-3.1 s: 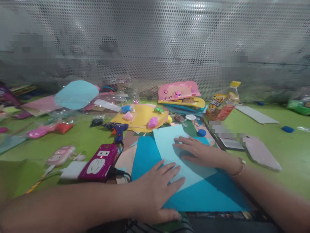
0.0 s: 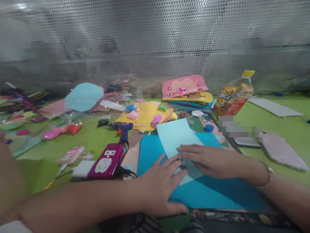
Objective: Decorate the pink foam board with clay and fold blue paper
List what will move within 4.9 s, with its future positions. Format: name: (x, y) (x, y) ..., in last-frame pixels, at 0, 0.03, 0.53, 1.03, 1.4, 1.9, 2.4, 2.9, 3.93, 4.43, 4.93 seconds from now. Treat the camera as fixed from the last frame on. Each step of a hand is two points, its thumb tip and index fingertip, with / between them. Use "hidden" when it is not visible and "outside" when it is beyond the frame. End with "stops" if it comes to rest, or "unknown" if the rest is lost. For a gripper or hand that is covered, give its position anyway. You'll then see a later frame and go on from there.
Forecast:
light blue rectangular paper sheet: (181, 146) (181, 146) (180, 147) (179, 141) (180, 140) (205, 115) (183, 131) (188, 117) (189, 116) (189, 115) (191, 114)
light blue oval paper: (84, 97) (84, 97) (84, 97) (84, 97) (84, 97) (84, 97) (84, 97) (84, 97) (84, 97) (56, 71) (153, 87)
left hand: (190, 216)/(188, 171) (190, 217)/(188, 171) (187, 209)/(189, 170) (180, 192)/(191, 166) (179, 197)/(192, 170) (181, 193)/(186, 155) (190, 209)/(188, 165) (190, 214)/(192, 173) unknown
right hand: (198, 165)/(178, 155) (198, 166)/(178, 154) (199, 181)/(178, 155) (199, 170)/(178, 162) (198, 163)/(179, 161) (225, 116)/(217, 115) (199, 132)/(198, 126) (201, 125)/(200, 119) unknown

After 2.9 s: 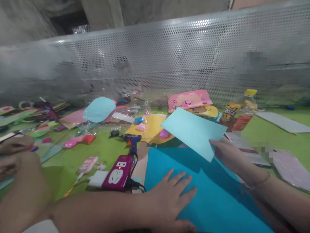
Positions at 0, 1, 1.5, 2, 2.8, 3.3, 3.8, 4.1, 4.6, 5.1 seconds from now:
light blue rectangular paper sheet: (195, 131) (194, 129) (194, 128) (198, 128) (197, 125) (192, 123) (193, 123) (192, 123) (200, 124) (199, 125)
light blue oval paper: (99, 109) (99, 109) (82, 90) (162, 106) (196, 186) (191, 180) (191, 180) (191, 180) (163, 121) (181, 132)

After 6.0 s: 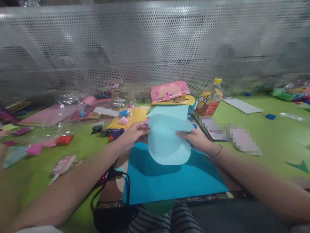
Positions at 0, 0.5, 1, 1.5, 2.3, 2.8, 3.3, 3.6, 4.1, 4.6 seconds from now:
light blue oval paper: (169, 139) (167, 143) (167, 147) (165, 156) (164, 137) (165, 139) (173, 147) (165, 153) (163, 152) (163, 149)
left hand: (154, 130)/(152, 129) (148, 131)/(150, 133) (146, 135)/(145, 136) (151, 138)/(150, 140) (158, 136)/(155, 137) (157, 136)/(155, 139) (160, 150)/(169, 139) (163, 147)/(161, 144) (163, 151)/(158, 146) (164, 149)/(159, 145)
right hand: (177, 133)/(174, 131) (178, 137)/(176, 136) (190, 136)/(173, 131) (169, 151)/(161, 147) (171, 136)/(170, 136) (173, 137)/(176, 137) (176, 134)/(177, 136) (175, 140)/(170, 143) (171, 145)/(165, 137) (168, 146)/(168, 147)

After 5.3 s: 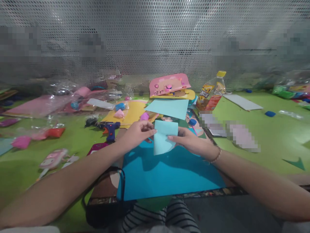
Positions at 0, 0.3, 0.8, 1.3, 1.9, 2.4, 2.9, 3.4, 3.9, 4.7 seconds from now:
light blue oval paper: (165, 136) (166, 138) (165, 137) (165, 141) (171, 145) (173, 151) (168, 148) (163, 139) (161, 148) (162, 143)
left hand: (159, 132)/(154, 131) (164, 140)/(158, 138) (159, 135)/(157, 133) (154, 135)/(157, 134) (157, 143)/(163, 143) (157, 150)/(164, 149) (153, 145)/(162, 147) (163, 136)/(160, 137) (160, 143)/(159, 138) (161, 139)/(159, 139)
right hand: (167, 138)/(165, 136) (168, 132)/(174, 141) (169, 135)/(167, 135) (171, 138)/(164, 135) (171, 137)/(170, 137) (175, 144)/(177, 143) (172, 137)/(166, 137) (163, 143)/(160, 140) (163, 143)/(164, 147) (164, 144)/(164, 143)

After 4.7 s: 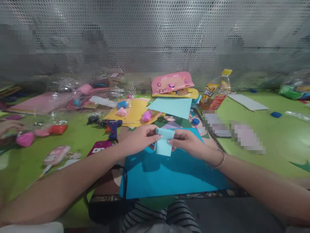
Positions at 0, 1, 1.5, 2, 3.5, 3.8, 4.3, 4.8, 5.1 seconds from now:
light blue oval paper: (165, 142) (166, 143) (166, 143) (167, 141) (165, 146) (165, 148) (165, 148) (165, 154) (165, 152)
left hand: (164, 138)/(162, 138) (162, 141)/(166, 139) (161, 142)/(164, 143) (159, 141)/(164, 148) (166, 151)/(162, 153) (165, 155)/(162, 154) (166, 154)/(162, 155) (171, 148)/(160, 157) (167, 154)/(156, 157)
right hand: (167, 143)/(167, 143) (171, 140)/(170, 137) (176, 138)/(170, 134) (169, 145)/(167, 144) (172, 138)/(171, 154) (168, 143)/(171, 154) (170, 147)/(172, 154) (174, 146)/(171, 151) (172, 146)/(170, 151)

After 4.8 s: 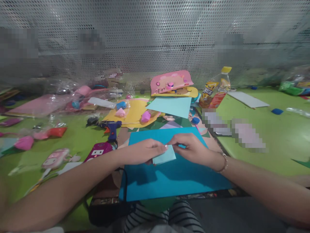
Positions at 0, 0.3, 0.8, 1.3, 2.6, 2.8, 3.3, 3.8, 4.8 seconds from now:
light blue oval paper: (165, 155) (165, 153) (164, 152) (164, 162) (163, 157) (164, 151) (165, 149) (168, 158) (168, 174)
left hand: (171, 149)/(160, 157) (167, 155)/(156, 158) (167, 153)/(156, 159) (168, 165)/(153, 166) (165, 165)/(154, 169) (165, 159)/(158, 165) (165, 159)/(159, 167) (166, 168)/(157, 174) (172, 165)/(155, 176)
right hand: (174, 146)/(171, 152) (172, 147)/(170, 152) (168, 147)/(166, 150) (169, 164)/(176, 167) (168, 154)/(176, 161) (165, 158)/(169, 162) (166, 153)/(169, 162) (166, 163)/(166, 170) (166, 165)/(180, 167)

